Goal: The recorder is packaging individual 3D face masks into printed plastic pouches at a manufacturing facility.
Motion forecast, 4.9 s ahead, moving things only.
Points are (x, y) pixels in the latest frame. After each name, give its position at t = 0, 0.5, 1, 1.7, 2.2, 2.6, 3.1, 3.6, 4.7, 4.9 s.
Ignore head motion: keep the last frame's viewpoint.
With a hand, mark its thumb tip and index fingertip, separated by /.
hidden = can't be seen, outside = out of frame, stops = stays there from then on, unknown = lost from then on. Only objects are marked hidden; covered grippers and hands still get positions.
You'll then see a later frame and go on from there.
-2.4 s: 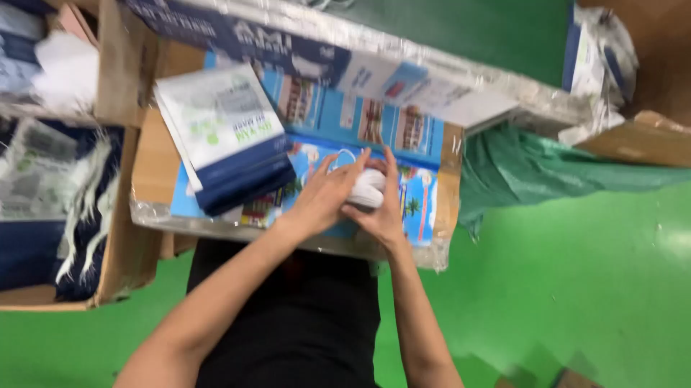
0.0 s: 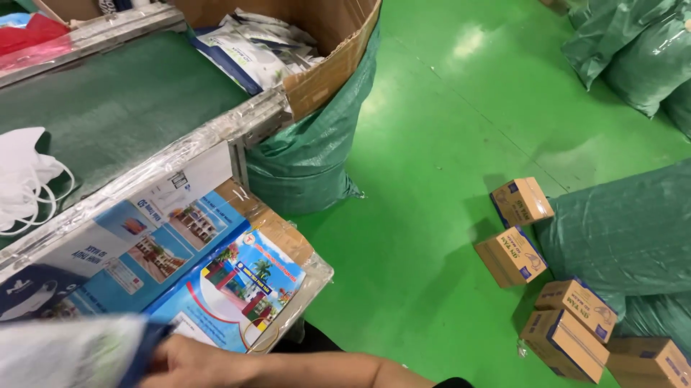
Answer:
stack of white masks: (22, 178) (22, 178) (22, 178) (55, 158) (61, 79) (18, 163) (155, 261) (194, 301) (212, 273) (183, 342)
white and navy printed pouch: (81, 351) (118, 365) (158, 379) hidden hidden hidden hidden hidden hidden hidden
right hand: (140, 382)/(127, 369) (131, 383)/(106, 385) (169, 345)/(170, 329) (62, 142)/(64, 83) (58, 82)/(65, 48) (18, 154)/outside (194, 261)/(162, 193) (211, 319)/(173, 269) (218, 264)/(210, 251) (169, 304)/(161, 297)

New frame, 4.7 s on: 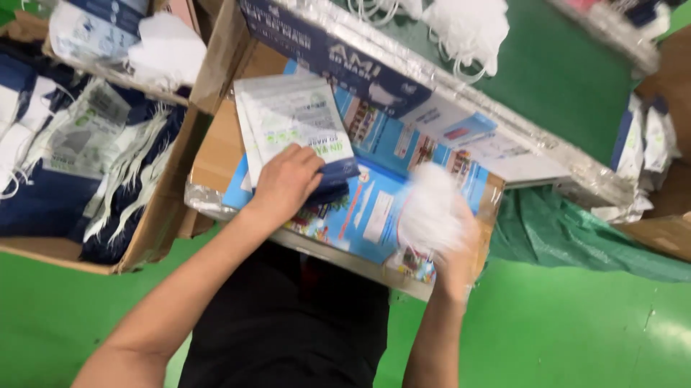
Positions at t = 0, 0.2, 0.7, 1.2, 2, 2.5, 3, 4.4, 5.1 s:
stack of white masks: (432, 210) (362, 206) (342, 200) (341, 217) hidden hidden hidden hidden hidden
stack of white masks: (466, 27) (466, 27) (466, 27) (466, 27) (466, 27) (466, 27) (466, 27) (434, 206) (431, 240)
white and navy printed pouch: (302, 129) (303, 127) (316, 130) (354, 132) (339, 165) (371, 191) (373, 230) hidden hidden
left hand: (316, 178)/(320, 167) (315, 177)/(319, 172) (333, 172)/(332, 167) (344, 177)/(332, 154) (330, 199)/(332, 170) (322, 198)/(336, 170) unknown
right hand: (436, 211)/(442, 199) (397, 186)/(396, 176) (365, 178)/(363, 166) (385, 178)/(397, 160) (353, 206)/(351, 196) (403, 247)/(413, 243) (409, 227)/(413, 226) (440, 226)/(477, 190) (385, 243)/(448, 202)

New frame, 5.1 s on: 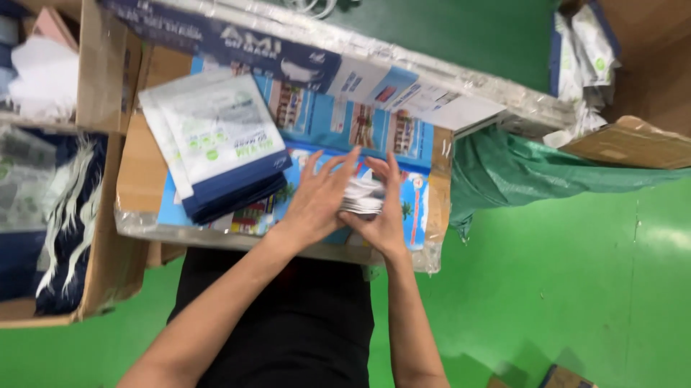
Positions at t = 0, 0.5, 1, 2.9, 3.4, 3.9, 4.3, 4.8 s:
stack of white masks: (364, 194) (398, 184) (278, 180) hidden hidden hidden hidden hidden
stack of white masks: outside outside outside outside outside outside outside (384, 2)
white and navy printed pouch: (221, 131) (220, 129) (208, 118) (236, 104) (288, 205) (296, 205) hidden hidden
left hand: (349, 212)/(352, 145) (286, 178)/(285, 156) (237, 172)/(236, 161) (269, 165)/(257, 151) unknown
right hand: (338, 210)/(387, 151) (391, 182)/(396, 165) (279, 160)/(282, 144) (313, 187)/(315, 164) (329, 217)/(332, 207) (335, 197)/(345, 188) outside (391, 16)/outside

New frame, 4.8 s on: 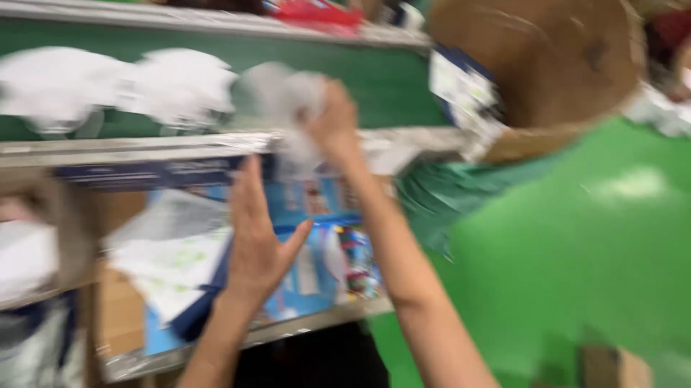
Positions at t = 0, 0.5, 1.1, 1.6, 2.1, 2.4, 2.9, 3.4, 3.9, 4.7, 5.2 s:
stack of white masks: (286, 108) (293, 275) (303, 256) (300, 226) (251, 266) (267, 275) (265, 292) hidden hidden hidden hidden
stack of white masks: (178, 86) (178, 86) (178, 86) (178, 86) (178, 86) (178, 86) (178, 86) (178, 86) (178, 86) (178, 86) (269, 92)
white and navy printed pouch: (184, 242) (184, 242) (184, 242) (175, 237) (170, 234) (201, 214) (237, 224) (254, 215) (173, 235) (292, 275) hidden
left hand: (302, 225)/(258, 170) (290, 290)/(282, 252) (300, 263)/(273, 219) (229, 254)/(225, 244) (206, 254)/(203, 252) (223, 269)/(198, 263) (236, 261)/(226, 243) (266, 266)/(262, 256) (226, 263)/(221, 253) (245, 268)/(234, 263) (191, 292)/(197, 259)
right hand: (295, 115)/(298, 90) (297, 283)/(308, 234) (309, 279)/(308, 227) (310, 215)/(309, 203) (257, 235)/(259, 232) (275, 225)/(276, 212) (276, 267)/(273, 257) (291, 240)/(288, 227) (274, 270)/(264, 253) (352, 213)/(357, 212) (283, 65)/(297, 41)

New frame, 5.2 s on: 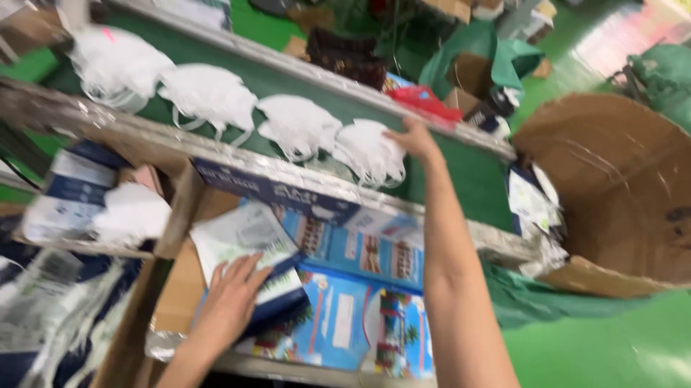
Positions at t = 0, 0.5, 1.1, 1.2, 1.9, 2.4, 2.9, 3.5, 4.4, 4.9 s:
stack of white masks: (369, 151) (366, 190) (354, 285) (351, 289) (341, 279) (302, 294) (311, 326) (309, 318) hidden hidden
white and navy printed pouch: (246, 242) (246, 242) (246, 242) (246, 242) (239, 240) (260, 242) (307, 253) (286, 249) (321, 265) (348, 310)
left hand: (251, 294)/(268, 266) (386, 260)/(378, 207) (342, 307)/(343, 257) (338, 305)/(344, 255) (265, 269)/(266, 265) (277, 266)/(277, 264) (304, 282)/(297, 268) (289, 285)/(294, 274) (313, 297)/(310, 288) (321, 285)/(317, 275)
right hand: (385, 134)/(401, 120) (378, 210)/(386, 184) (346, 305)/(371, 256) (338, 306)/(365, 257) (357, 262)/(360, 247) (310, 267)/(316, 261) (320, 276)/(326, 258) (330, 304)/(320, 286) (352, 290)/(352, 273) (378, 293)/(381, 281)

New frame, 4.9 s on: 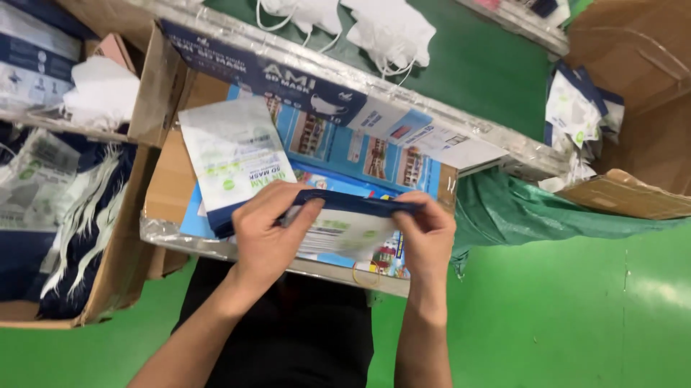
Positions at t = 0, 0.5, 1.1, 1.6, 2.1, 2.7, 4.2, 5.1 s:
stack of white masks: (391, 30) (391, 30) (391, 30) (391, 30) (380, 55) (366, 190) (320, 223) hidden
white and navy printed pouch: (348, 224) (409, 178) hidden hidden hidden hidden hidden hidden
white and navy printed pouch: (235, 156) (235, 156) (216, 160) (238, 194) (233, 152) (233, 152) (292, 153) (305, 160)
stack of printed pouches: (238, 167) (238, 167) (220, 168) (237, 202) (224, 168) stops
left hand: (320, 196)/(315, 185) (296, 206)/(287, 194) (212, 179)/(201, 174) (202, 205)/(207, 196) (251, 163)/(228, 118) (349, 204)/(360, 170) (303, 207)/(295, 206) (301, 210)/(304, 200)
right hand: (386, 211)/(390, 199) (445, 174)/(469, 166) (232, 151)/(232, 149) (443, 116)/(441, 113) (386, 57)/(407, 48) (369, 207)/(386, 169) (325, 194)/(337, 181) (341, 213)/(346, 208)

